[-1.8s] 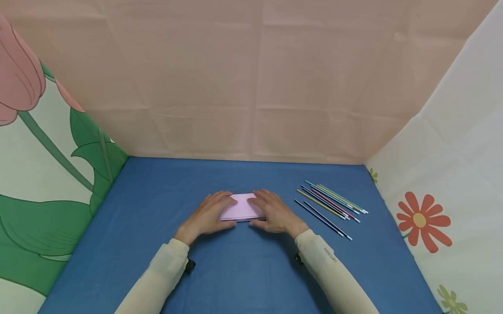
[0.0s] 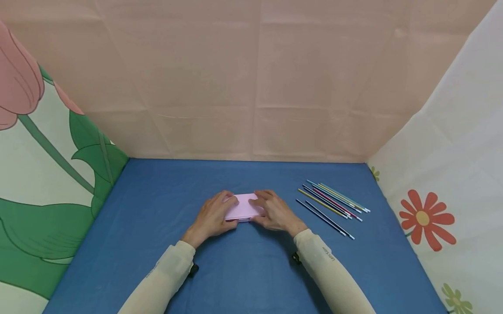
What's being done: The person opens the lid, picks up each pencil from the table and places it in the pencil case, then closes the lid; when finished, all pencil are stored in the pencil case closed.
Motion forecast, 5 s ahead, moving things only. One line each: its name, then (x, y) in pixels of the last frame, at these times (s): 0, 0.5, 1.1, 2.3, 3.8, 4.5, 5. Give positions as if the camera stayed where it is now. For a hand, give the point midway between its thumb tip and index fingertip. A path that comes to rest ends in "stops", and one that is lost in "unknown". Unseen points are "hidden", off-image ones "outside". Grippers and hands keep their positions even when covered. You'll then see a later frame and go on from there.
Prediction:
left hand: (234, 213) (226, 210) (217, 208) (214, 203) (217, 208) stops
right hand: (247, 210) (247, 210) (247, 205) (262, 182) unknown

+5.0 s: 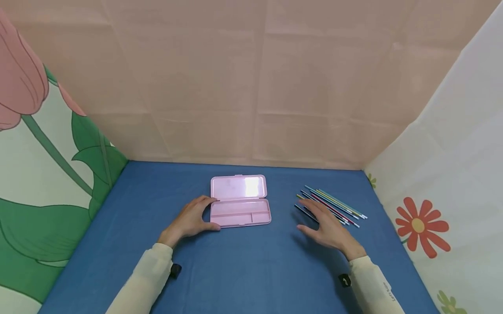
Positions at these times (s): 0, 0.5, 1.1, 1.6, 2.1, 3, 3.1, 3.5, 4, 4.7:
dark blue pencil: (313, 219) (313, 219) (313, 219) (318, 227) (316, 225) (297, 216) (294, 214) (277, 211) (258, 211) (239, 211)
right hand: (294, 214) (312, 221) (316, 226) (317, 229) (317, 228) (299, 217) (296, 216) (279, 212) (261, 210) (243, 210)

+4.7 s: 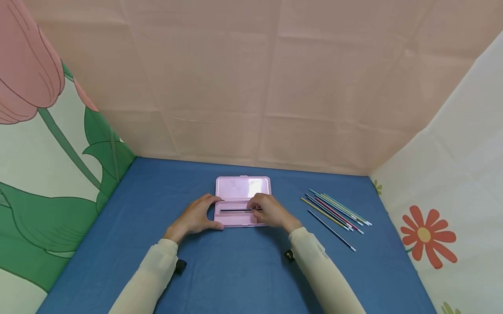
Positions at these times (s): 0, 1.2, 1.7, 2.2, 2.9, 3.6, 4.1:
right hand: (247, 210) (241, 213) (251, 210) (280, 213) (312, 220) (325, 226) (325, 229)

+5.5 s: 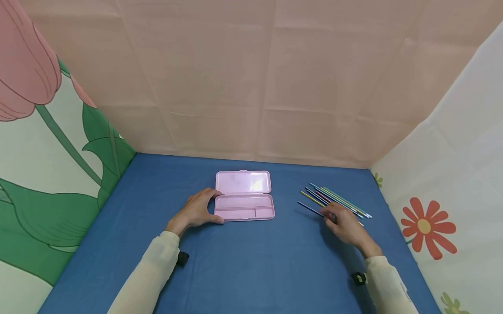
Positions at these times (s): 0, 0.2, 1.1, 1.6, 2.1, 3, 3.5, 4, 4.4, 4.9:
dark blue pencil: (319, 214) (313, 212) (278, 205) (260, 202) (247, 202) (239, 206) stops
right hand: (318, 216) (311, 214) (278, 207) (260, 202) (247, 201) (239, 204) (237, 202) (245, 200) (265, 203) (289, 207)

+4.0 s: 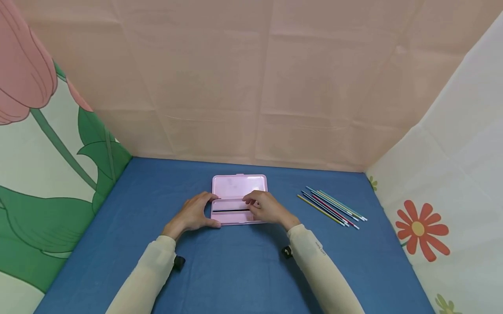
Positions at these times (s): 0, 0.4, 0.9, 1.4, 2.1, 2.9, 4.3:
yellow pencil: (321, 210) (321, 210) (321, 210) (321, 210) (321, 210) (318, 214) (293, 210)
right hand: (242, 204) (262, 206) (286, 210) (302, 215) (316, 213) (319, 217) (296, 213)

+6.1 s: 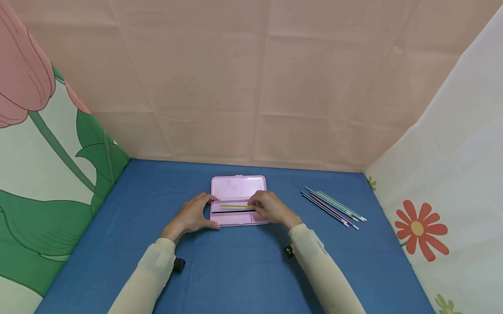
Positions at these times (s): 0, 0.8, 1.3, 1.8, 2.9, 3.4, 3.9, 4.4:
right hand: (247, 207) (238, 208) (239, 207) (247, 205) (303, 212) (322, 213) (327, 214) (326, 218)

